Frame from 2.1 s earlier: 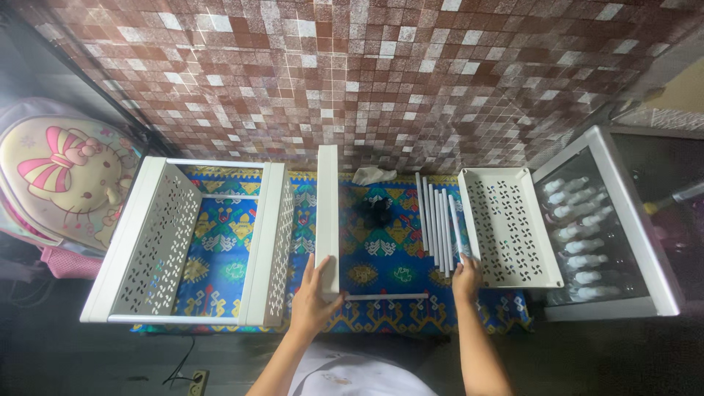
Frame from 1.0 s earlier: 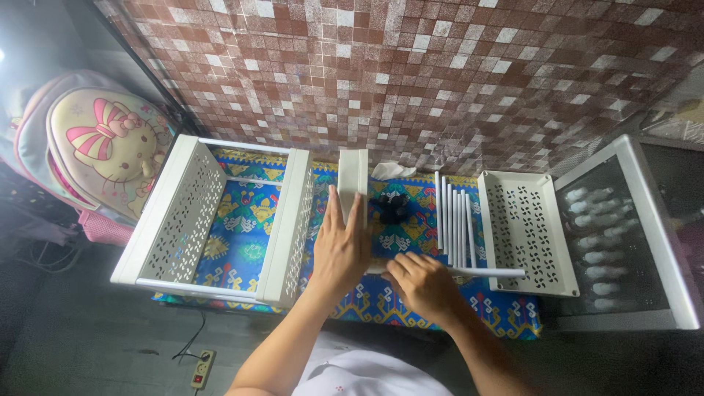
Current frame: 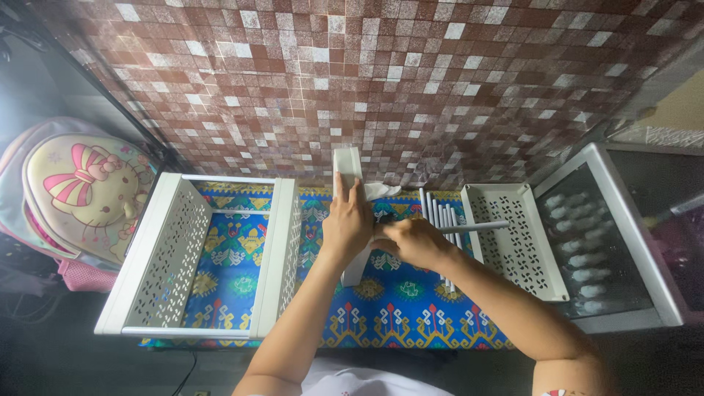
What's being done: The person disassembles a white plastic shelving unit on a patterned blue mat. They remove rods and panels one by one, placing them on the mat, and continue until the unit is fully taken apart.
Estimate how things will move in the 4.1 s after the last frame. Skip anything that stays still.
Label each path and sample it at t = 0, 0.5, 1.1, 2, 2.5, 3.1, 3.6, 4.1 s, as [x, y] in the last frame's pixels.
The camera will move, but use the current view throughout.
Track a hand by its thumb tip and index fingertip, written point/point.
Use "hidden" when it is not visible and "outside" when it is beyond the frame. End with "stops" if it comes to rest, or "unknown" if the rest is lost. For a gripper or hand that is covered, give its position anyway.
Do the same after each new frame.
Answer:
white perforated tray: [351, 215] [348, 211] [344, 216] [314, 277] [472, 255] [524, 244] [496, 243] [496, 243]
white perforated tray: [278, 256] [278, 256] [278, 256] [278, 256] [278, 256] [284, 260] [293, 251] [281, 252]
white perforated tray: [157, 255] [157, 255] [157, 255] [157, 255] [157, 255] [157, 255] [164, 259] [139, 264]
white plastic rod: [445, 230] [449, 226] [430, 232] [417, 239] [399, 239] stops
white plastic rod: [185, 331] [185, 331] [185, 331] [185, 331] [185, 331] [185, 331] [191, 329] [164, 333]
white plastic rod: [228, 179] [228, 179] [228, 179] [228, 179] [228, 179] [228, 179] [228, 178] [200, 183]
white plastic rod: [240, 212] [240, 212] [240, 212] [240, 212] [240, 212] [240, 212] [231, 212] [197, 215]
left hand: [367, 204]/[355, 177] [362, 203]/[352, 177] [362, 207]/[346, 180] [269, 299]/[258, 262] [328, 278]/[320, 248] [274, 306]/[257, 279] [297, 303]/[286, 269] [278, 329]/[276, 321]
right hand: [373, 246]/[372, 236] [377, 238]/[372, 229] [418, 208]/[421, 204] [409, 271]/[417, 249] [528, 308]/[519, 298] [563, 304]/[583, 307] [482, 267]/[493, 265] [280, 331]/[274, 305]

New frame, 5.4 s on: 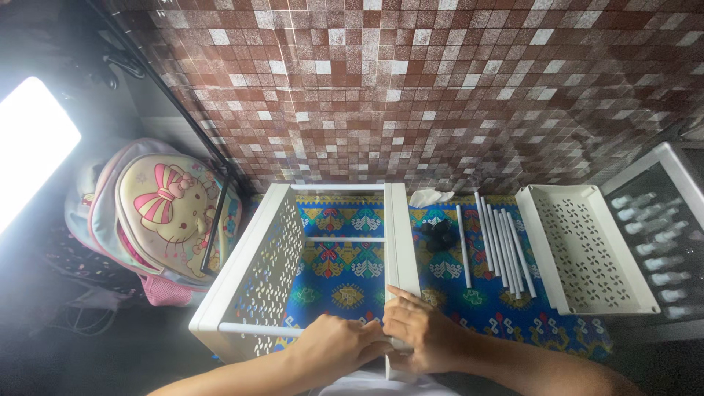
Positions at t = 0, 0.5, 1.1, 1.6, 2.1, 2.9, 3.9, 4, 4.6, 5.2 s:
white perforated tray: [400, 270] [402, 284] [399, 260] [408, 288] [409, 252] [399, 246] [394, 262] [394, 261] [402, 264] [412, 248]
white perforated tray: [253, 275] [251, 279] [247, 264] [259, 279] [268, 258] [278, 256] [264, 259] [261, 260] [276, 258] [268, 244]
white plastic rod: [288, 331] [299, 342] hidden hidden [383, 322] [342, 309] [338, 232] [337, 229] [352, 231] [351, 225]
white plastic rod: [337, 187] [320, 219] [304, 313] [308, 339] [331, 283] [345, 330] hidden hidden [368, 347] [353, 295]
white plastic rod: [344, 239] [332, 228] [319, 200] [336, 214] [338, 181] [329, 167] [306, 312] [305, 314] [322, 289] [310, 298]
white plastic rod: hidden [330, 301] [328, 261] [340, 274] [349, 264] [338, 194] [332, 187] [331, 184] [348, 190] [335, 187]
left hand: [385, 352]/[380, 342] [382, 362]/[383, 320] [381, 335]/[376, 320] [396, 369]/[376, 357] [386, 326]/[385, 302] [383, 331]/[381, 325] [384, 330]/[373, 323] [385, 333]/[369, 328] [388, 327]/[382, 306] [380, 320]/[396, 297]
right hand: [387, 357]/[386, 334] [394, 232]/[395, 233] [387, 332]/[391, 304] [401, 364]/[395, 350] [399, 290]/[403, 276] [379, 200]/[378, 174] [396, 339]/[386, 317] [394, 343]/[384, 323] [389, 318]/[384, 304] [390, 196]/[387, 179]

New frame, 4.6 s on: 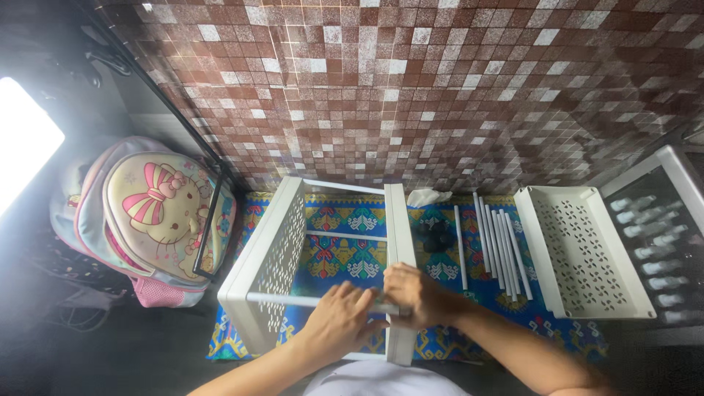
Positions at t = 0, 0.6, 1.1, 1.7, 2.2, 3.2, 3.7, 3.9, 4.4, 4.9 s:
white perforated tray: [399, 264] [409, 248] [393, 254] [405, 286] [428, 299] [611, 250] [607, 247] [592, 245] stops
white perforated tray: [266, 264] [259, 248] [242, 264] [249, 285] [225, 289] [304, 226] [310, 226] [320, 234] [313, 240] [310, 237]
white plastic rod: [347, 234] [346, 227] [314, 196] [329, 221] [301, 223] [394, 205] [399, 192] [400, 181] [395, 187] [388, 180]
white plastic rod: [363, 356] [346, 301] [332, 253] [343, 269] [329, 272] [385, 260] [384, 250] [382, 243] [372, 252] [370, 243]
white plastic rod: [313, 301] [303, 305] hidden hidden hidden [374, 335] [365, 314] [379, 309] [361, 308] [343, 307]
white plastic rod: [343, 187] [329, 184] [292, 318] [295, 350] [276, 350] [340, 303] [369, 291] [400, 278] [403, 290] [438, 288]
left hand: [384, 328]/[378, 306] [377, 320]/[393, 297] [378, 322]/[376, 305] [382, 368]/[373, 354] [366, 366]/[344, 347] [373, 302]/[354, 288] [293, 258]/[277, 237] [307, 268]/[300, 251] [319, 225]/[306, 202] [305, 225]/[303, 205]
right hand: [385, 318]/[380, 304] [387, 192]/[384, 174] [382, 327]/[383, 292] [396, 370]/[395, 346] [441, 376]/[456, 359] [579, 271]/[594, 285] [572, 275]/[587, 277] [540, 257]/[550, 249] [318, 284]/[324, 276] [341, 278]/[358, 279]

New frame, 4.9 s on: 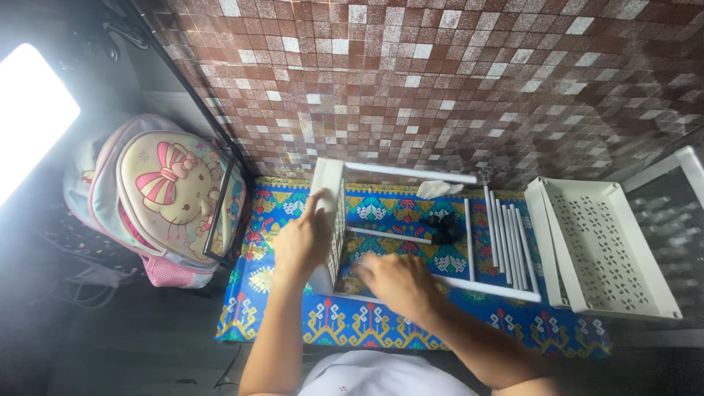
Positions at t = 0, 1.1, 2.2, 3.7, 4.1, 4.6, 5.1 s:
white perforated tray: [327, 225] [335, 273] [351, 254] [332, 230] [340, 253] [354, 251] [352, 248]
white plastic rod: [409, 172] [433, 241] [428, 333] [496, 239] hidden hidden hidden
white plastic rod: [387, 234] [409, 219] [407, 180] [422, 221] [443, 308] [458, 304] [453, 308]
white plastic rod: [357, 297] [399, 284] [397, 209] [417, 159] [428, 195] [442, 194] [439, 196]
white plastic rod: [456, 283] [481, 243] stops
left hand: [323, 213]/[321, 193] [314, 300]/[324, 285] [334, 278]/[333, 256] [345, 302]/[310, 282] [356, 314]/[345, 299] [324, 301]/[317, 276] [375, 259]/[370, 215]
right hand: [357, 268]/[373, 270] [503, 254]/[511, 250] [367, 343]/[370, 335] [501, 261]/[507, 254] [554, 249]/[554, 248] [378, 311]/[379, 294] [368, 313]/[375, 304]

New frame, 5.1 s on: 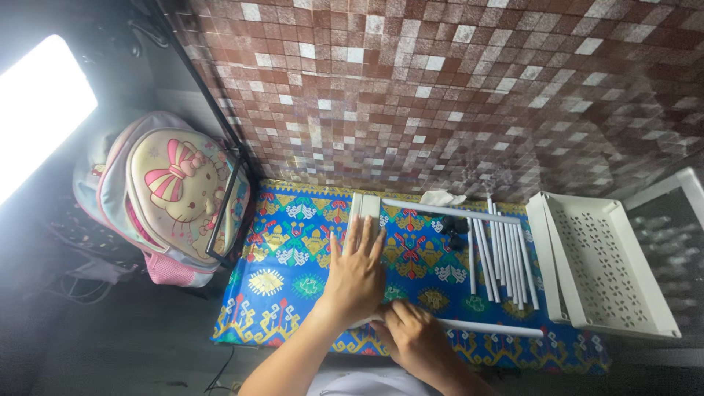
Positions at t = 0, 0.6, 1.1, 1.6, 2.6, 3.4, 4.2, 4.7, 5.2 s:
white perforated tray: [361, 259] [358, 257] [362, 261] [364, 265] [355, 273] [351, 256] [359, 272] [367, 279] [375, 281]
white plastic rod: [462, 326] [491, 293] [516, 262] [517, 261] hidden hidden hidden hidden hidden
white plastic rod: [451, 210] [450, 213] [454, 217] [455, 217] [453, 229] [454, 317] [511, 254] [506, 265] [502, 262]
left hand: [383, 271]/[381, 226] [375, 272]/[375, 227] [382, 275]/[379, 228] [383, 271]/[377, 230] [371, 296]/[359, 246] [367, 321]/[370, 313] [381, 341]/[379, 333] [393, 365]/[388, 352] [362, 307]/[359, 287]
right hand: [375, 325]/[382, 317] [495, 280]/[495, 277] [525, 287]/[526, 285] [514, 275]/[525, 273] [440, 294]/[447, 270] [381, 330]/[384, 321] [536, 264]/[542, 262] [520, 279]/[525, 281] [510, 286]/[514, 280]

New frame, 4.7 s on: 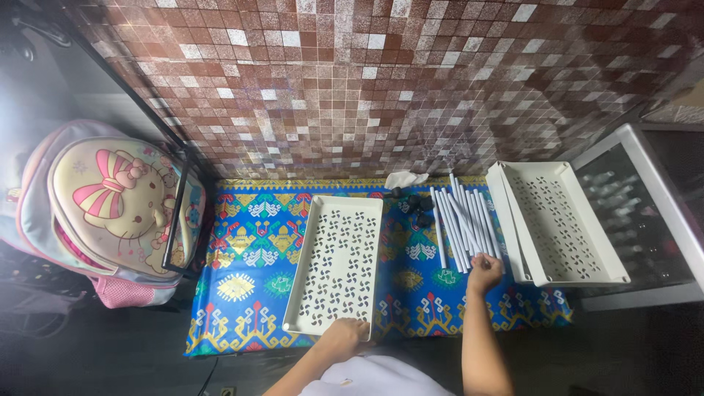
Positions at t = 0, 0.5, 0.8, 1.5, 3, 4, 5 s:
white perforated tray: [337, 265] [345, 266] [348, 268] [354, 261] [348, 253] [336, 233] [349, 243]
crumpled white cloth: [404, 179] [404, 179] [404, 179] [405, 175] [330, 274] [324, 191] [352, 272]
left hand: [370, 344]/[365, 333] [333, 294]/[327, 275] [313, 285]/[305, 271] [319, 277]/[314, 264] [313, 271]/[309, 264] [309, 263]/[307, 257] [316, 268]/[312, 261]
right hand: [481, 243]/[486, 244] [473, 250]/[476, 244] [464, 244]/[471, 240] [401, 181]/[403, 169] [325, 280]/[312, 270] [306, 198]/[310, 189] [347, 272]/[345, 268]

